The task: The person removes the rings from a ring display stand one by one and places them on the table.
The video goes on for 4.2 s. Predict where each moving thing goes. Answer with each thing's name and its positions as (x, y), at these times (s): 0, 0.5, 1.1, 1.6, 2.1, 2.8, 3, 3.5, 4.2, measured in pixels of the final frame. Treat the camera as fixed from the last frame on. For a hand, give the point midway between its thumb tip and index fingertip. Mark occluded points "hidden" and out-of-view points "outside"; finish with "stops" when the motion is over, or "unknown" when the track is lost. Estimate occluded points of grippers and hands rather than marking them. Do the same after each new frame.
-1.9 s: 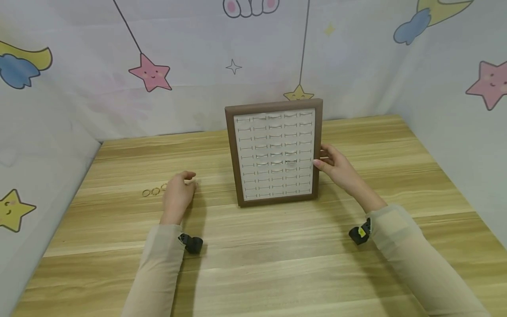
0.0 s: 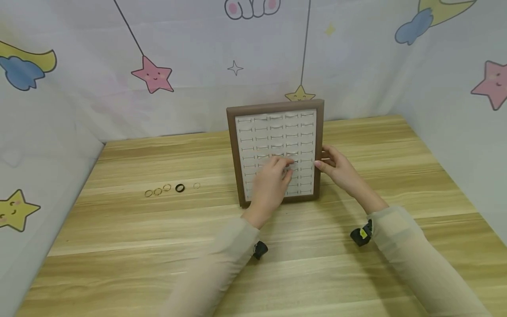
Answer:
wide silver ring: hidden hidden (294, 166) (291, 165) (258, 153) (184, 157) (169, 163) (141, 185) (140, 195)
left hand: (288, 167) (290, 166) (290, 171) (288, 171) (256, 155) (183, 156) (169, 162) (140, 182) (139, 195)

